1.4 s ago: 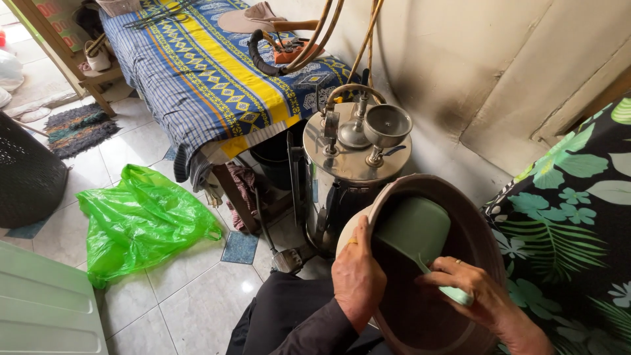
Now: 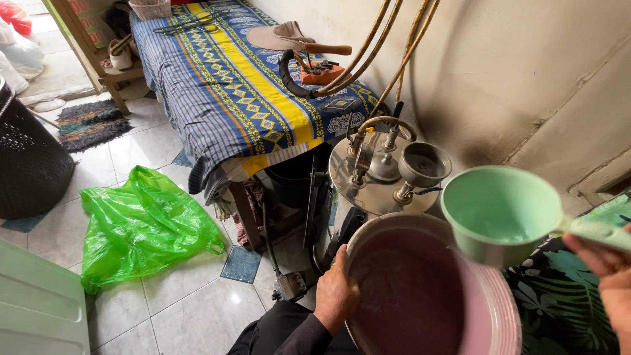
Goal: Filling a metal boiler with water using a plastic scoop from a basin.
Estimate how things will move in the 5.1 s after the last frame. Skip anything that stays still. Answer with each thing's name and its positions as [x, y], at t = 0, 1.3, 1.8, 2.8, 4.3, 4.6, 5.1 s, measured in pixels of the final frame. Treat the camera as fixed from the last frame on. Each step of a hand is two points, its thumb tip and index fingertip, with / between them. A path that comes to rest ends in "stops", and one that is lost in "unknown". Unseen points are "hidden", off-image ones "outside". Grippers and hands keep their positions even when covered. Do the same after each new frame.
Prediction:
green plastic scoop: [503, 215] [483, 154] [482, 152] [478, 148] [469, 142] [467, 140] [489, 150]
right hand: outside/[630, 229] [560, 122]/[558, 130] [548, 124]/[549, 131] [535, 126]/[538, 132] [509, 126]/[512, 137] [502, 127]/[504, 135] [570, 139]/[570, 147]

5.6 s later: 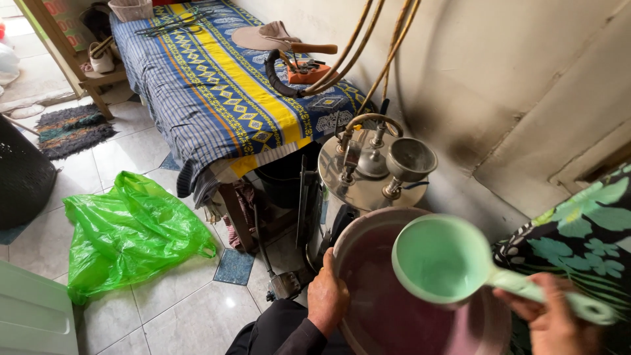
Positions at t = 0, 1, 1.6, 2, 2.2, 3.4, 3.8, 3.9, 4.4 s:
green plastic scoop: [442, 260] [448, 289] [422, 312] [484, 194] [491, 144] [455, 123] [453, 124] [460, 130] [554, 283]
mauve plastic bucket: [414, 296] [440, 308] [425, 280] [421, 287] [419, 282] [411, 274] [411, 274] [411, 275] [418, 297]
left hand: [335, 284]/[330, 250] [375, 306]/[366, 259] [354, 292]/[341, 253] [341, 286]/[333, 249] stops
right hand: [547, 278]/[534, 287] outside/[453, 349] [535, 309]/[507, 313] [618, 216]/[594, 219] [588, 163]/[575, 168] [457, 155]/[464, 155] [476, 159]/[480, 161] [512, 167]/[515, 172] outside/[600, 349]

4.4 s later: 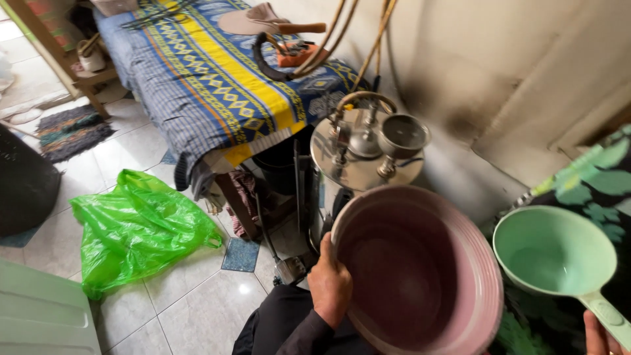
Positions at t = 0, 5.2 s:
green plastic scoop: [554, 252] [451, 94]
mauve plastic bucket: [416, 274] [193, 266]
right hand: [597, 331]/[601, 314] [483, 129]/[491, 127]

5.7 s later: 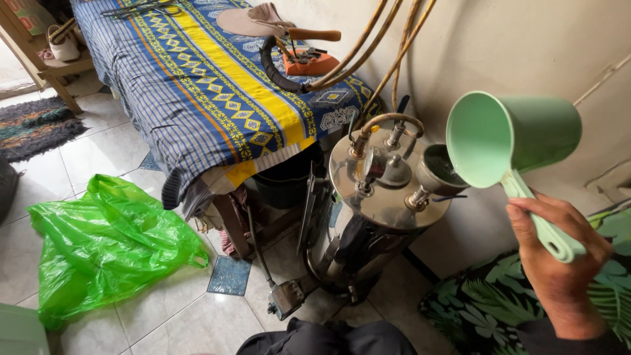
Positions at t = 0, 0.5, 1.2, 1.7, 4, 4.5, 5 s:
green plastic scoop: [505, 138] [561, 227] outside outside hidden hidden outside
red plastic basin: hidden outside outside outside outside [477, 318] outside
right hand: [512, 201]/[519, 200] outside outside outside unknown

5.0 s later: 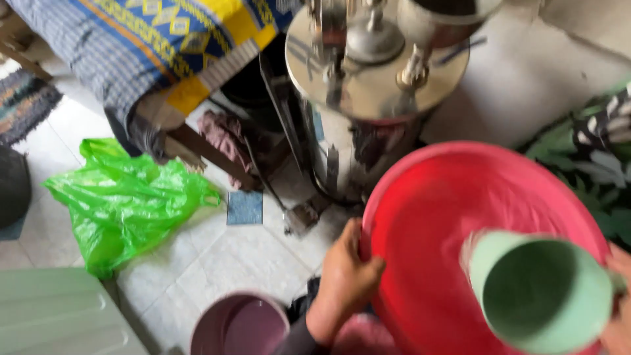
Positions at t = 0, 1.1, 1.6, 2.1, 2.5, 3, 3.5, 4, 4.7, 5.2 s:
green plastic scoop: [540, 291] [518, 226] [521, 227] [540, 224] [539, 220] [535, 214] [519, 147] [487, 176] [592, 109] [619, 2]
red plastic basin: [478, 258] [465, 187] [469, 191] [484, 203] [482, 206] [489, 201] [488, 202] [489, 205] [491, 203] [493, 200]
left hand: [373, 255]/[368, 240] [354, 222]/[347, 199] [354, 232]/[346, 208] [352, 219]/[345, 206] [358, 232]/[347, 180] [357, 237]/[350, 174] stops
right hand: [575, 286]/[603, 252] [597, 204]/[587, 182] [592, 172]/[572, 175] [621, 168]/[610, 177] [621, 163]/[606, 186] [630, 146]/[595, 151] [526, 215]/[521, 198] [622, 140]/[576, 152] outside outside

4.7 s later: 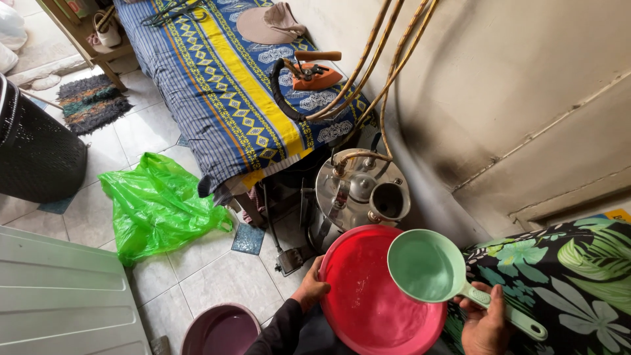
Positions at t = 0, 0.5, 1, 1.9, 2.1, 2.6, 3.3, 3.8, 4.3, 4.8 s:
green plastic scoop: [426, 265] [427, 238] [426, 236] stops
left hand: [327, 287]/[334, 257] [328, 287]/[334, 258] [327, 279]/[322, 245] [324, 286]/[330, 245] stops
right hand: [500, 288]/[475, 285] [488, 255]/[470, 253] [482, 241]/[469, 243] [481, 232]/[468, 235] [481, 231]/[467, 235] [480, 227]/[463, 231] [479, 225]/[462, 229] [478, 224]/[461, 230] [475, 221]/[458, 225] [476, 221]/[461, 224]

